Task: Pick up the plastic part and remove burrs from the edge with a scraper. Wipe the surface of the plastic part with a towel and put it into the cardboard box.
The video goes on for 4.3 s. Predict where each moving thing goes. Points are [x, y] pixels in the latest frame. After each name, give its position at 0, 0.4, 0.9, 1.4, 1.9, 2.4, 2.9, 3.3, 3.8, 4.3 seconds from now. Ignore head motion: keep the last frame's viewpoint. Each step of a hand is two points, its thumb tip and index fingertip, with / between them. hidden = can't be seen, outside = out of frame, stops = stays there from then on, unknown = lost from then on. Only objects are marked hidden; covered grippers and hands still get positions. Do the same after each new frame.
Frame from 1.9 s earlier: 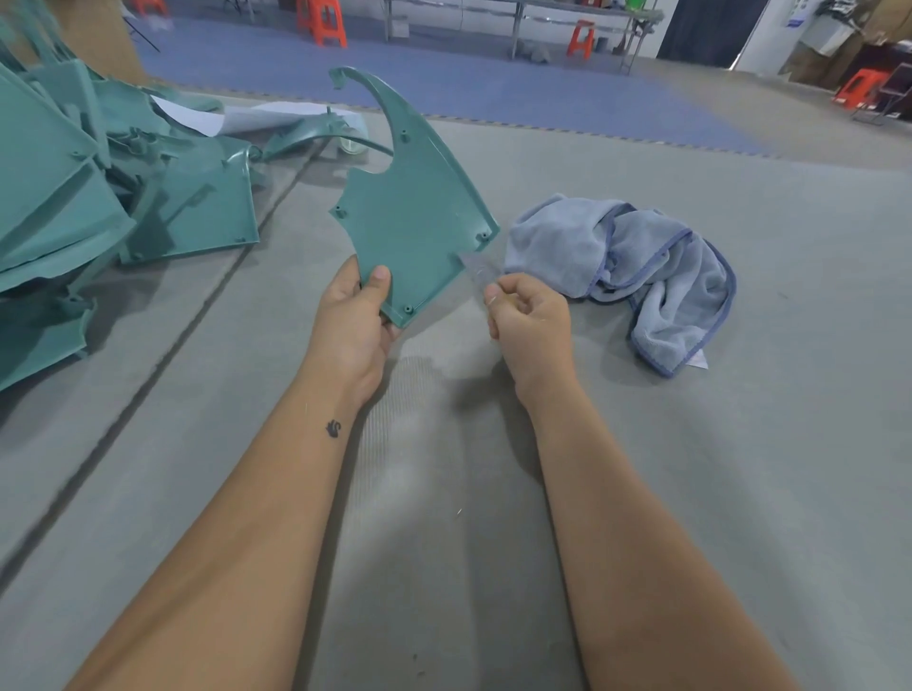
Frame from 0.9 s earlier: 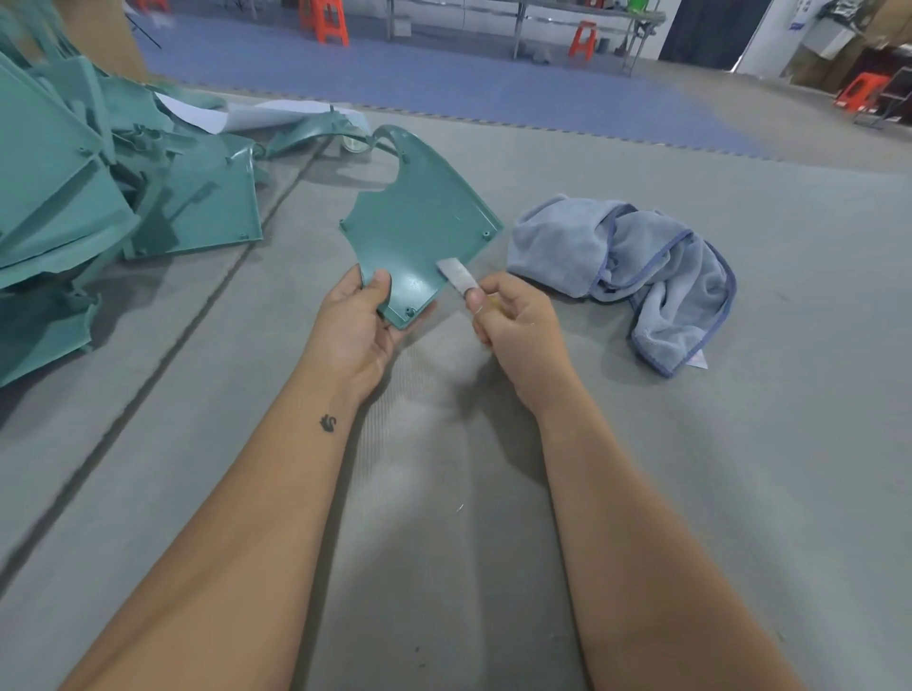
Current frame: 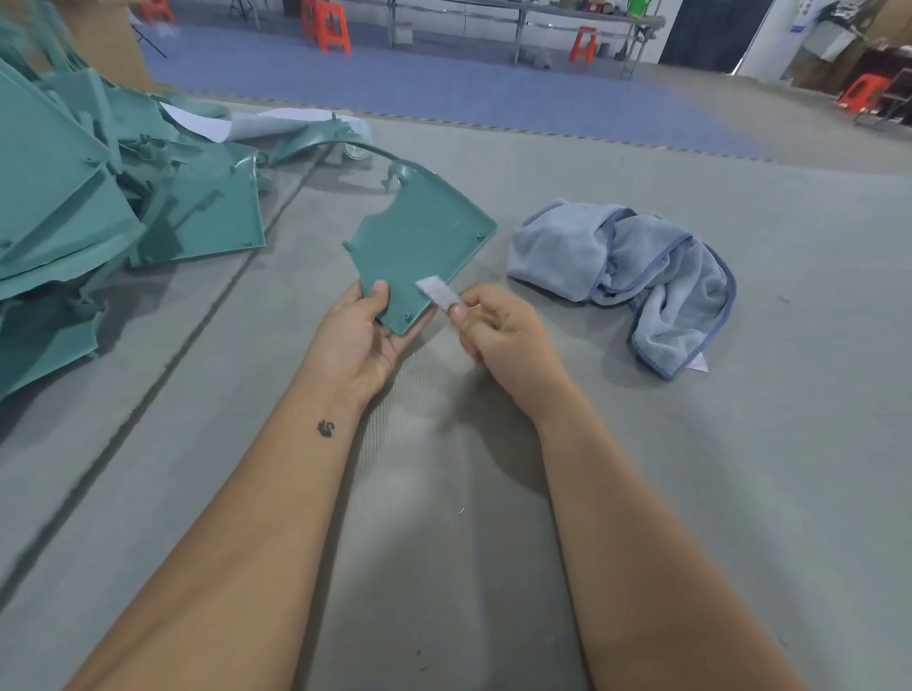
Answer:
teal plastic part: [419, 239] [379, 219] [447, 249] [455, 212] [442, 302] [431, 309] [379, 308] [391, 316] [359, 272] [390, 322]
yellow-handled scraper: [450, 303] [490, 284] [477, 319] [501, 320] [521, 321] [540, 322] hidden hidden hidden hidden
blue towel: [634, 266] [634, 266] [634, 266] [634, 266] [634, 266] [632, 265] [600, 287] [571, 292] [557, 295] [564, 296]
left hand: [385, 285]/[403, 264] [359, 268]/[367, 242] [415, 289]/[433, 266] [343, 245]/[377, 253] [402, 311]/[387, 273] [374, 269]/[384, 258] [365, 274]/[375, 259] [359, 277]/[367, 263] [358, 276]/[377, 263] [360, 277]/[379, 265]
right hand: [456, 308]/[458, 323] [500, 294]/[486, 295] [468, 271]/[476, 290] [523, 263]/[518, 256] [526, 278]/[520, 291] [570, 289]/[566, 290] [409, 312]/[398, 293] [449, 310]/[444, 314] [384, 338]/[360, 309] [414, 305]/[400, 280]

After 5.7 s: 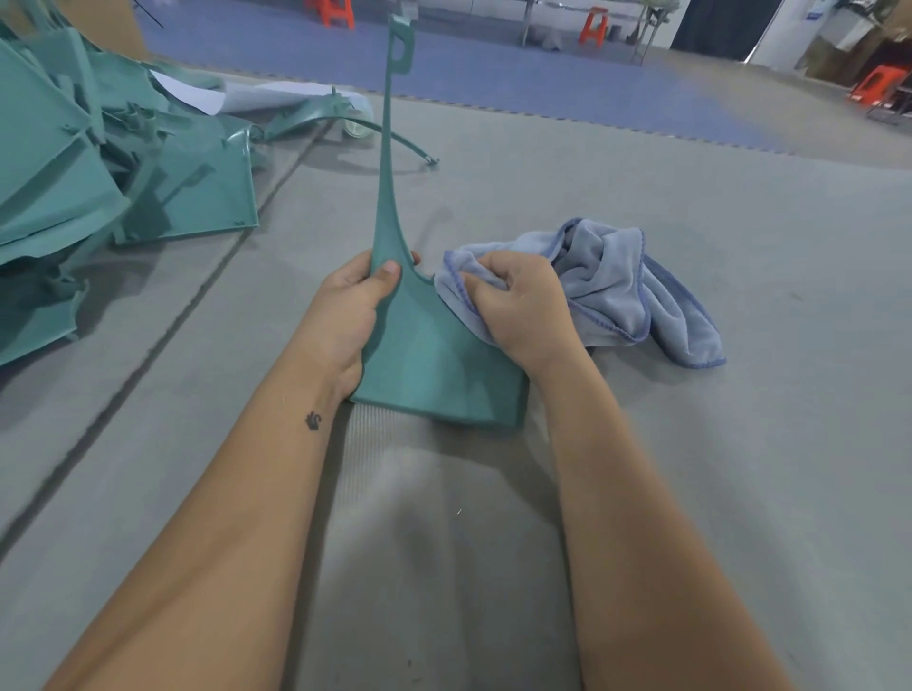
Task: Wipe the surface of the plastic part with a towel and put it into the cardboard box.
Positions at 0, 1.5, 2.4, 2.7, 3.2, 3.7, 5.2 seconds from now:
teal plastic part: [428, 349] [395, 273] [381, 273] [350, 278] [342, 281] [322, 260] hidden
blue towel: [591, 285] [588, 288] [570, 273] [544, 289] [546, 286] [535, 289] [554, 290]
left hand: [399, 263]/[419, 259] [313, 231]/[329, 213] [305, 246]/[316, 225] [298, 241]/[346, 232] [308, 248]/[371, 238] [308, 249]/[378, 243] unknown
right hand: [468, 272]/[495, 297] [437, 279]/[466, 253] [633, 224]/[613, 205] [375, 309]/[373, 289] [373, 289]/[384, 248] [360, 325]/[351, 278] [386, 309]/[424, 341]

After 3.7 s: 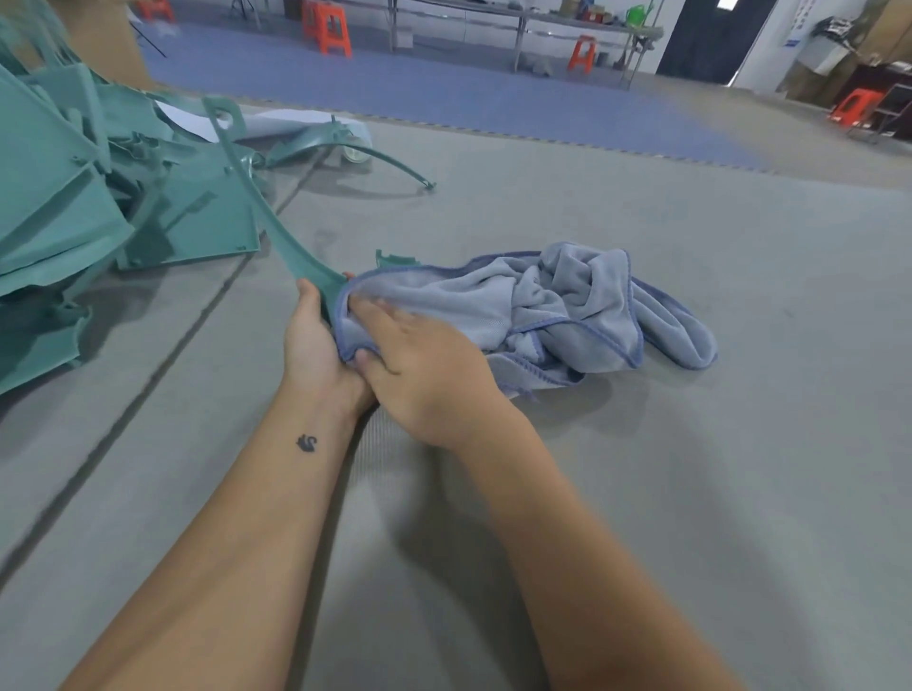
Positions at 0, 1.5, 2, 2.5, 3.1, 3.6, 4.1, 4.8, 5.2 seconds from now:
teal plastic part: [325, 285] hidden [389, 454] [385, 438] [389, 444] [360, 447] [364, 324] [364, 297] [398, 284]
blue towel: [534, 313] [551, 315] [578, 315] [563, 316] [593, 314] [563, 298] [570, 296] [573, 323] [597, 326]
right hand: [362, 349]/[353, 302] [389, 333]/[426, 364] [470, 303]/[484, 323] [397, 319]/[421, 345] [508, 285]/[500, 281] [585, 252]/[574, 228] [624, 234]/[676, 192] [417, 324]/[452, 289] [468, 271]/[487, 287]

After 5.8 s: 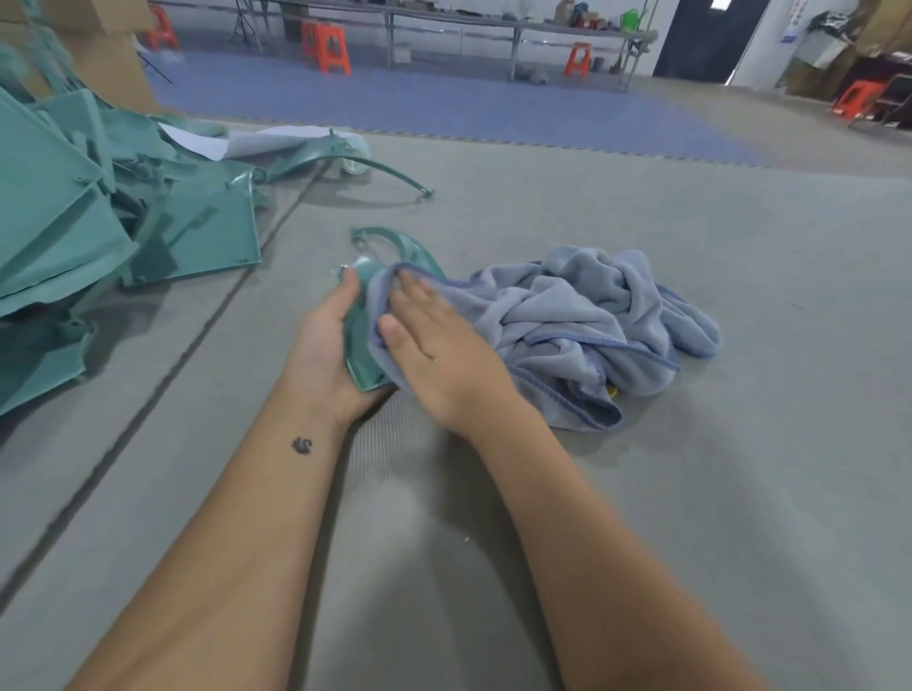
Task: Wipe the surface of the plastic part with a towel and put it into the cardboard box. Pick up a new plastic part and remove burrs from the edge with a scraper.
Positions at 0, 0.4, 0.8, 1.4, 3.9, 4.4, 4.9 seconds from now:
teal plastic part: [363, 325] [370, 300] [382, 339] [344, 277] outside hidden hidden
blue towel: [563, 328] [567, 323] [588, 325] [572, 327] hidden [783, 497] [559, 351]
left hand: [362, 269]/[427, 279] [340, 272]/[403, 277] [376, 300]/[399, 292] [313, 262]/[314, 237] outside outside [428, 375]/[450, 368]
right hand: [384, 322]/[389, 281] [401, 351]/[376, 337] [441, 313]/[434, 280] [427, 327]/[443, 326] unknown

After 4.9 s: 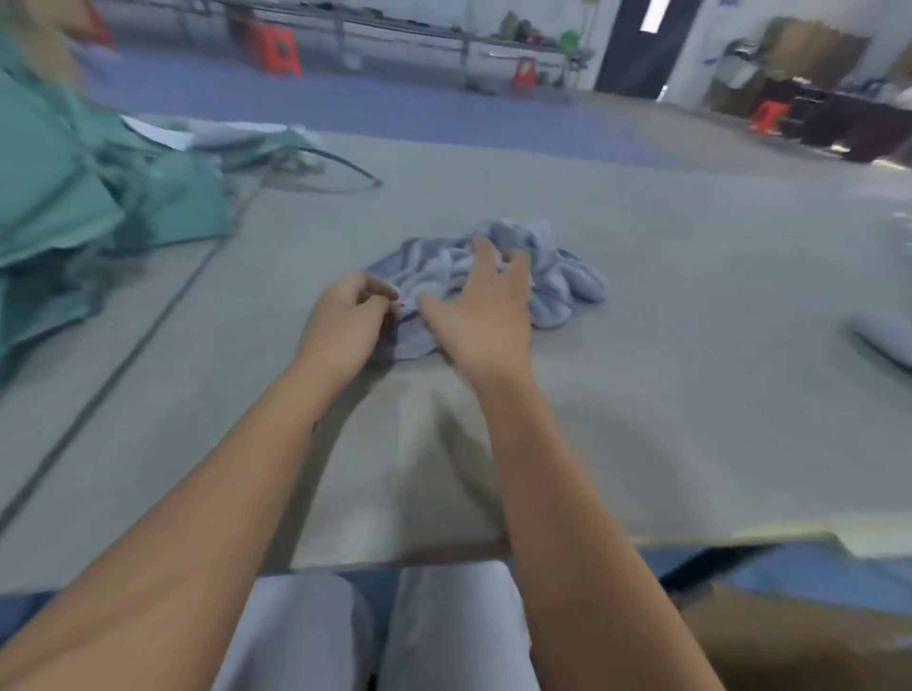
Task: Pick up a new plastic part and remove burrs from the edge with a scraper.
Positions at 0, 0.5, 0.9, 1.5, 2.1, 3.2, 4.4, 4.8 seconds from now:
yellow-handled scraper: hidden hidden [503, 307] [492, 304] [273, 277] [396, 262] [533, 256] [510, 245]
blue towel: [477, 282] [469, 261] [502, 198] [501, 212] stops
teal plastic part: hidden [4, 149] [4, 149] [4, 149] [4, 149] [123, 182] [480, 238] [435, 264]
left hand: [381, 306]/[398, 299] [426, 243]/[425, 232] [421, 286]/[421, 269] [306, 240]/[330, 235] [102, 251]/[94, 180] [315, 260]/[359, 227] [316, 257]/[292, 232] [345, 247]/[334, 213]
right hand: [425, 291]/[472, 244] [481, 216]/[487, 224] [481, 220]/[479, 235] [489, 295]/[514, 298] [272, 281]/[280, 287] [408, 233]/[385, 251] [508, 245]/[516, 254] [479, 240]/[493, 244]

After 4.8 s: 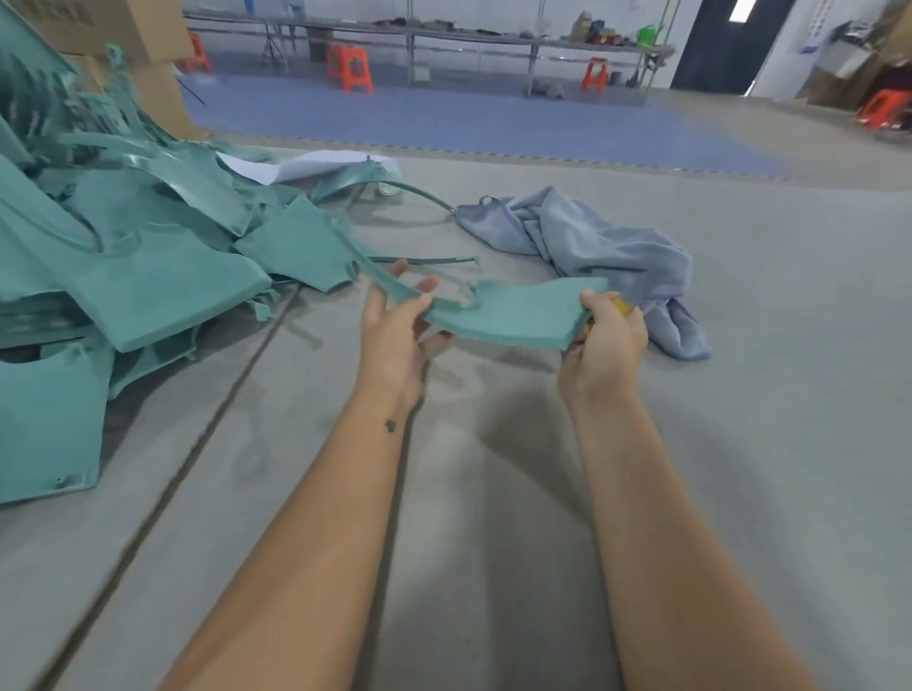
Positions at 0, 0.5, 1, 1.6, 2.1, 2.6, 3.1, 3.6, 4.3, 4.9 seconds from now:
yellow-handled scraper: [617, 306] [612, 346] [616, 324] [531, 317] [568, 327] [530, 313] [535, 317] [479, 352] [494, 327] [498, 316]
teal plastic part: [520, 313] [502, 342] [498, 299] [435, 277] [494, 281] [452, 256] [477, 237] [461, 241] [464, 237] [487, 238]
left hand: [428, 303]/[419, 269] [308, 266]/[444, 302] [493, 334]/[472, 368] [507, 336]/[490, 376] [516, 350]/[499, 369] [479, 340]/[485, 339] [477, 322]/[494, 326] [452, 340]/[482, 327] [438, 302]/[475, 323] [466, 344]/[474, 349]
right hand: [578, 297]/[597, 305] [580, 329]/[597, 327] [577, 320]/[588, 322] [494, 339]/[507, 327] [529, 328]/[545, 331] [538, 292]/[502, 313] [541, 293]/[505, 310] [479, 339]/[481, 360] [504, 327]/[502, 341] [503, 317]/[498, 339]

